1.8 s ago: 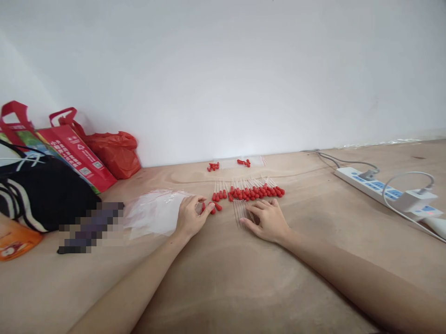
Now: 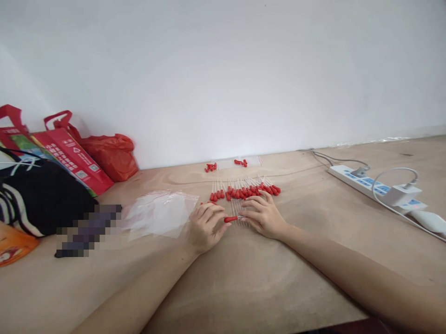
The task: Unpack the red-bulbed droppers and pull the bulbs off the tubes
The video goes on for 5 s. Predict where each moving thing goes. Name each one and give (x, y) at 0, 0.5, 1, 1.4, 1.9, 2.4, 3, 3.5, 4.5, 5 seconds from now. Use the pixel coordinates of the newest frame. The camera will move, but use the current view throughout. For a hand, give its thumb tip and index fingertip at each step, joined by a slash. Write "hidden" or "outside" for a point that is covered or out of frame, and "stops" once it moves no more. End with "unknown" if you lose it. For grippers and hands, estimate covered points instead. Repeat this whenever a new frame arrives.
red rubber bulb: (230, 219) (230, 222) (229, 222) (201, 200) (191, 207) (197, 206) stops
clear dropper tube: (243, 218) (239, 221) (238, 222) (248, 199) (247, 211) (246, 213) hidden hidden hidden hidden
red rubber bulb: hidden hidden hidden hidden hidden hidden (234, 192) (225, 215) (233, 221) (234, 225)
clear dropper tube: hidden hidden hidden hidden hidden hidden hidden (240, 214) (241, 220) (242, 224)
left hand: (229, 224)/(228, 216) (229, 222)/(231, 224) (223, 221)/(231, 225) (199, 205)/(203, 198) (198, 204)/(196, 205) (204, 202)/(203, 200) (237, 193)/(238, 192) (217, 218)/(223, 213) (233, 224)/(236, 221) (233, 228)/(237, 231)
right hand: (243, 219)/(238, 216) (242, 222)/(238, 221) (243, 222)/(241, 222) (257, 205)/(249, 200) (252, 209)/(249, 209) (241, 225)/(243, 207) (254, 207)/(254, 201) (249, 218)/(244, 198) (241, 222)/(235, 220) (243, 224)/(240, 226)

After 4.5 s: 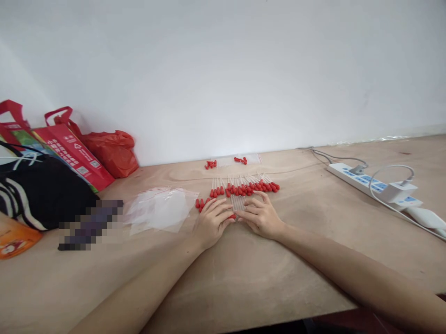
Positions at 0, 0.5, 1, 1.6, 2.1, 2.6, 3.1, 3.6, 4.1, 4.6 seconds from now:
red rubber bulb: (232, 216) (233, 221) (216, 206) (193, 196) (187, 203) hidden hidden hidden hidden hidden
clear dropper tube: (240, 215) (241, 220) (253, 205) (249, 209) (247, 210) hidden hidden hidden hidden hidden
red rubber bulb: hidden hidden hidden hidden (212, 195) (210, 194) (206, 188) (229, 214) (232, 217) (232, 220)
clear dropper tube: hidden hidden hidden hidden (211, 184) (211, 183) (211, 176) (241, 214) (240, 216) (240, 219)
left hand: (232, 219)/(235, 217) (232, 223)/(236, 226) (214, 209)/(218, 203) (200, 198)/(196, 195) (191, 194)/(193, 199) (208, 191)/(203, 194) (207, 184)/(205, 191) (232, 217)/(227, 219) (233, 219)/(235, 219) (230, 220)/(233, 225)
right hand: (240, 218)/(234, 216) (242, 220)/(240, 221) (258, 203)/(251, 199) (252, 205)/(248, 205) (245, 210)/(246, 202) (254, 200)/(252, 203) (257, 198)/(254, 200) (243, 218)/(239, 208) (243, 219)/(239, 217) (245, 220)/(242, 220)

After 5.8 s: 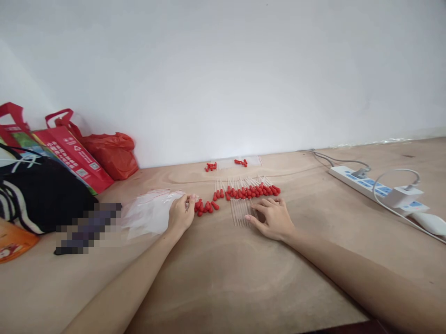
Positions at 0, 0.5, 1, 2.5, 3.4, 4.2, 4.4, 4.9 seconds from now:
red rubber bulb: hidden (224, 194) (221, 193) (232, 228) (200, 201) (182, 205) (185, 205) (187, 206)
clear dropper tube: hidden hidden (224, 183) (240, 226) (258, 204) (255, 213) (255, 213) hidden
left hand: (194, 196)/(195, 202) (232, 195)/(226, 196) (227, 191)/(225, 196) (232, 227)/(232, 230) (199, 204)/(202, 199) (185, 199)/(187, 199) (190, 199)/(190, 197) (233, 196)/(226, 201)
right hand: (248, 216)/(250, 209) (259, 201)/(259, 202) (260, 200)/(259, 197) (247, 225)/(244, 226) (266, 208)/(260, 206) (255, 208)/(259, 215) (259, 205)/(261, 213) (263, 202)/(262, 207)

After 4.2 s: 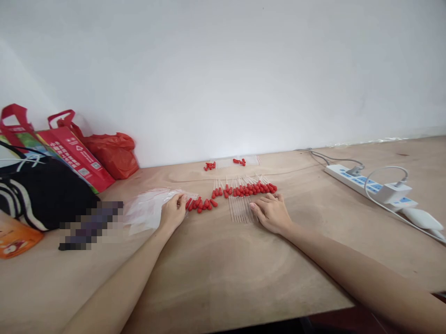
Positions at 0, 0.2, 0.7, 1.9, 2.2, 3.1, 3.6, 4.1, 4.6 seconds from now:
red rubber bulb: hidden hidden (224, 193) (228, 221) (229, 223) (184, 199) (183, 203) hidden hidden
clear dropper tube: hidden hidden hidden (239, 219) (237, 222) (257, 207) (254, 212) hidden hidden
red rubber bulb: hidden hidden hidden hidden hidden (213, 195) (213, 195) (215, 193) (220, 205)
clear dropper tube: hidden hidden hidden hidden hidden (214, 184) (214, 184) (215, 183) (234, 195)
left hand: (185, 197)/(187, 197) (189, 197)/(190, 195) (231, 194)/(224, 199) (230, 224)/(230, 222) (227, 224)/(231, 226) (190, 199)/(188, 195) (186, 194)/(188, 192) (216, 191)/(209, 196) (217, 207)/(217, 207)
right hand: (252, 205)/(255, 212) (255, 202)/(257, 210) (259, 199)/(259, 204) (242, 219)/(240, 219) (244, 221)/(242, 222) (263, 205)/(258, 204) (257, 205)/(255, 207) (260, 201)/(260, 204) (254, 207)/(254, 190)

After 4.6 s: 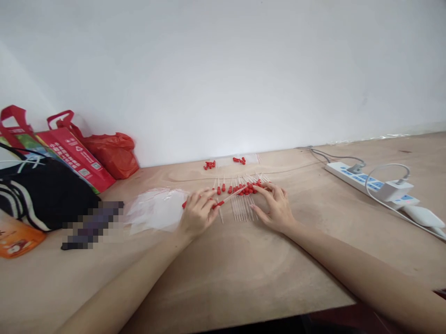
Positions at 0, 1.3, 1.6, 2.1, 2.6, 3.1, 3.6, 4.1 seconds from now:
red rubber bulb: (220, 204) (214, 215) (187, 194) (184, 201) hidden hidden hidden hidden
clear dropper tube: (233, 195) (248, 210) (258, 200) (256, 208) hidden hidden hidden hidden
red rubber bulb: (215, 192) (215, 192) (215, 192) (215, 192) (216, 192) (213, 197) (227, 219) (227, 222)
clear dropper tube: hidden (215, 182) (215, 182) (215, 182) (216, 182) (223, 190) (237, 217) (235, 221)
left hand: (217, 206)/(216, 206) (215, 217)/(220, 217) (188, 199)/(191, 191) (190, 198)/(188, 193) (218, 189)/(210, 195) (211, 199)/(210, 201) (226, 220)/(226, 219) (229, 223)/(229, 222)
right hand: (253, 206)/(254, 189) (253, 211)/(251, 213) (261, 201)/(256, 199) (263, 204)/(258, 204) (258, 202)/(258, 206) (255, 203)/(254, 190) (241, 219)/(238, 215) (242, 221)/(240, 220)

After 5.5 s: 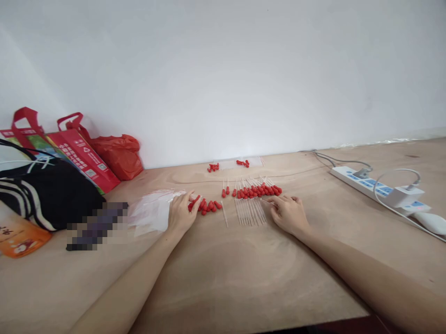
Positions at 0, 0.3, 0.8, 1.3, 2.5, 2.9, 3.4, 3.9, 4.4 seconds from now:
red rubber bulb: (224, 193) (224, 193) (225, 191) (229, 213) (236, 226) (237, 226) (201, 199) (197, 203) hidden
clear dropper tube: (224, 184) (224, 184) (225, 182) (243, 208) (245, 226) (246, 226) (265, 199) (267, 210) hidden
left hand: (198, 200)/(196, 191) (204, 196)/(201, 194) (226, 192)/(219, 195) (223, 212)/(222, 212) (234, 225)/(234, 228) (233, 226)/(234, 230) (200, 203)/(203, 198) (205, 200)/(202, 198) (228, 189)/(221, 192)
right hand: (274, 205)/(268, 204) (267, 208)/(262, 206) (265, 206)/(263, 204) (260, 210)/(258, 196) (250, 225)/(255, 227) (251, 225)/(256, 228) (272, 201)/(270, 203) (273, 206)/(270, 205) (268, 202)/(270, 205)

